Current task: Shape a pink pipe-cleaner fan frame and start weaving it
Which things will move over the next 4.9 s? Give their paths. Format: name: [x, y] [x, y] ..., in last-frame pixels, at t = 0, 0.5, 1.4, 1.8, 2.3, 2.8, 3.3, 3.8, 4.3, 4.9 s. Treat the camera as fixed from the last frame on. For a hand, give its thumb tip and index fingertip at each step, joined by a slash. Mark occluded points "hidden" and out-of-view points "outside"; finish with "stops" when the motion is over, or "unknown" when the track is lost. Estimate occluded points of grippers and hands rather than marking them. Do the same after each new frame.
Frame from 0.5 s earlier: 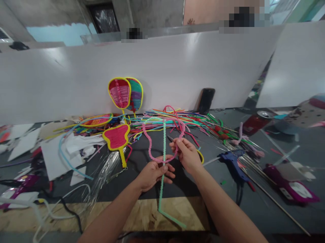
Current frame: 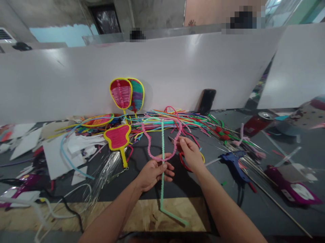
pink pipe-cleaner fan frame with mint green stem: [163, 153] [163, 152] [157, 149] [158, 149] [156, 148] [159, 149] [159, 149] [152, 146] [158, 149] [157, 149]
left hand: [169, 164]/[171, 154] [168, 163]/[170, 154] [161, 156]/[159, 157] [161, 156]/[159, 155] [159, 155]/[156, 154] [161, 157]/[158, 155] [161, 157]/[157, 155] [157, 154]/[153, 152] [161, 157]/[157, 155] [161, 156]/[156, 156]
right hand: [180, 139]/[175, 139] [177, 142]/[175, 143] [164, 156]/[165, 155] [165, 154]/[166, 153] [170, 149]/[168, 148] [164, 155]/[162, 155] [164, 155]/[162, 156] [171, 147]/[171, 147] [162, 155]/[164, 157] [170, 147]/[169, 145]

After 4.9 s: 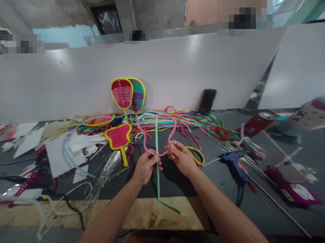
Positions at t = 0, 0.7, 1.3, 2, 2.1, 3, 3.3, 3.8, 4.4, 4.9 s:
pink pipe-cleaner fan frame with mint green stem: [157, 148] [163, 152] [162, 151] [163, 152] [163, 152] [160, 149] [160, 150] [162, 151] [159, 148] [158, 148]
left hand: [160, 155]/[156, 155] [165, 159]/[161, 159] [164, 158]/[161, 158] [166, 160]/[162, 159] [165, 159]/[161, 158] [163, 157]/[159, 156] [164, 157]/[160, 157] [166, 158]/[161, 158] [162, 156]/[158, 155] [161, 155]/[158, 153]
right hand: [170, 146]/[169, 144] [175, 143]/[177, 142] [176, 144]/[173, 139] [175, 143]/[173, 140] [175, 142]/[173, 140] [172, 146]/[170, 143] [171, 146]/[171, 145] [172, 146]/[172, 145] [170, 147]/[171, 147] [165, 154]/[166, 152]

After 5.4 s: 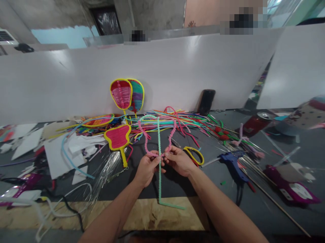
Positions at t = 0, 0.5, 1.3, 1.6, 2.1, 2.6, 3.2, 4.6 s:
pink pipe-cleaner fan frame with mint green stem: [159, 148] [155, 148] [156, 149] [156, 148] [157, 149] [153, 146] [156, 148] [159, 147]
left hand: [162, 157]/[160, 154] [160, 155]/[157, 153] [161, 156]/[159, 154] [160, 155]/[158, 154] [160, 155]/[158, 154] [157, 153]/[154, 152] stops
right hand: [165, 154]/[167, 152] [164, 152]/[166, 151] [166, 155]/[161, 157] [165, 155]/[160, 155] [162, 155]/[160, 153] [165, 152]/[165, 147] [164, 151]/[165, 152] [157, 159]/[157, 161]

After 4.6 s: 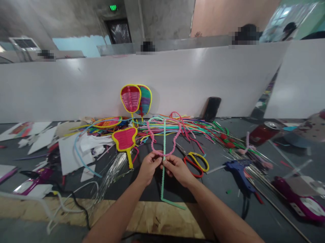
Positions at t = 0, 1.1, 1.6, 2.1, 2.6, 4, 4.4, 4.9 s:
pink pipe-cleaner fan frame with mint green stem: [165, 150] [160, 150] [163, 152] [163, 152] [162, 152] [165, 170] [157, 182] [156, 182]
right hand: [163, 161]/[162, 163] [165, 158]/[166, 162] [167, 156]/[168, 160] [167, 156]/[169, 159] [175, 149]/[173, 150] [169, 156]/[166, 153] [159, 166]/[159, 164] [159, 167]/[158, 167]

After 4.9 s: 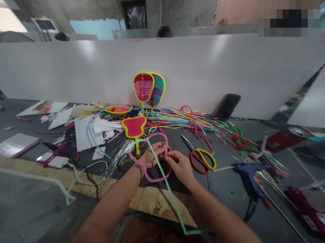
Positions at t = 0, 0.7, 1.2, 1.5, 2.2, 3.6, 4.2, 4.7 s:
pink pipe-cleaner fan frame with mint green stem: [161, 170] [162, 171] [162, 171] [167, 164] [167, 160] [176, 171] [178, 171] [172, 163]
left hand: [168, 146]/[169, 147] [169, 149]/[170, 149] [169, 149]/[171, 149] [165, 144]/[167, 143] [150, 132]/[164, 135] [170, 150]/[171, 149] [172, 152]/[172, 151] [162, 141]/[161, 141]
right hand: [166, 157]/[165, 157] [166, 158]/[163, 158] [166, 158]/[163, 158] [173, 151]/[173, 149] [176, 150]/[174, 147] [168, 155]/[168, 164] [169, 155]/[172, 165] [194, 137]/[192, 136]

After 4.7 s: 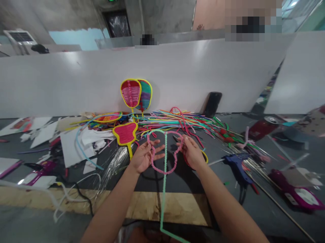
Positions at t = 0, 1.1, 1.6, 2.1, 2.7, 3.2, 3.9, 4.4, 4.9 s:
pink pipe-cleaner fan frame with mint green stem: [166, 165] [162, 148] [163, 148] [166, 151] [169, 153] [170, 154] [172, 156] [173, 158] [174, 158]
left hand: [153, 144]/[153, 144] [164, 156]/[164, 147] [166, 155]/[163, 152] [169, 158]/[166, 155] [172, 161]/[168, 158] [173, 162]/[169, 159] [174, 164]/[170, 160] [176, 166]/[172, 163] [176, 167]/[173, 164]
right hand: [184, 137]/[183, 136] [171, 151]/[170, 149] [170, 149]/[170, 149] [176, 144]/[175, 143] [180, 140]/[177, 141] [188, 136]/[184, 135] [196, 132]/[189, 133] [194, 133]/[192, 135] [195, 132]/[193, 136]

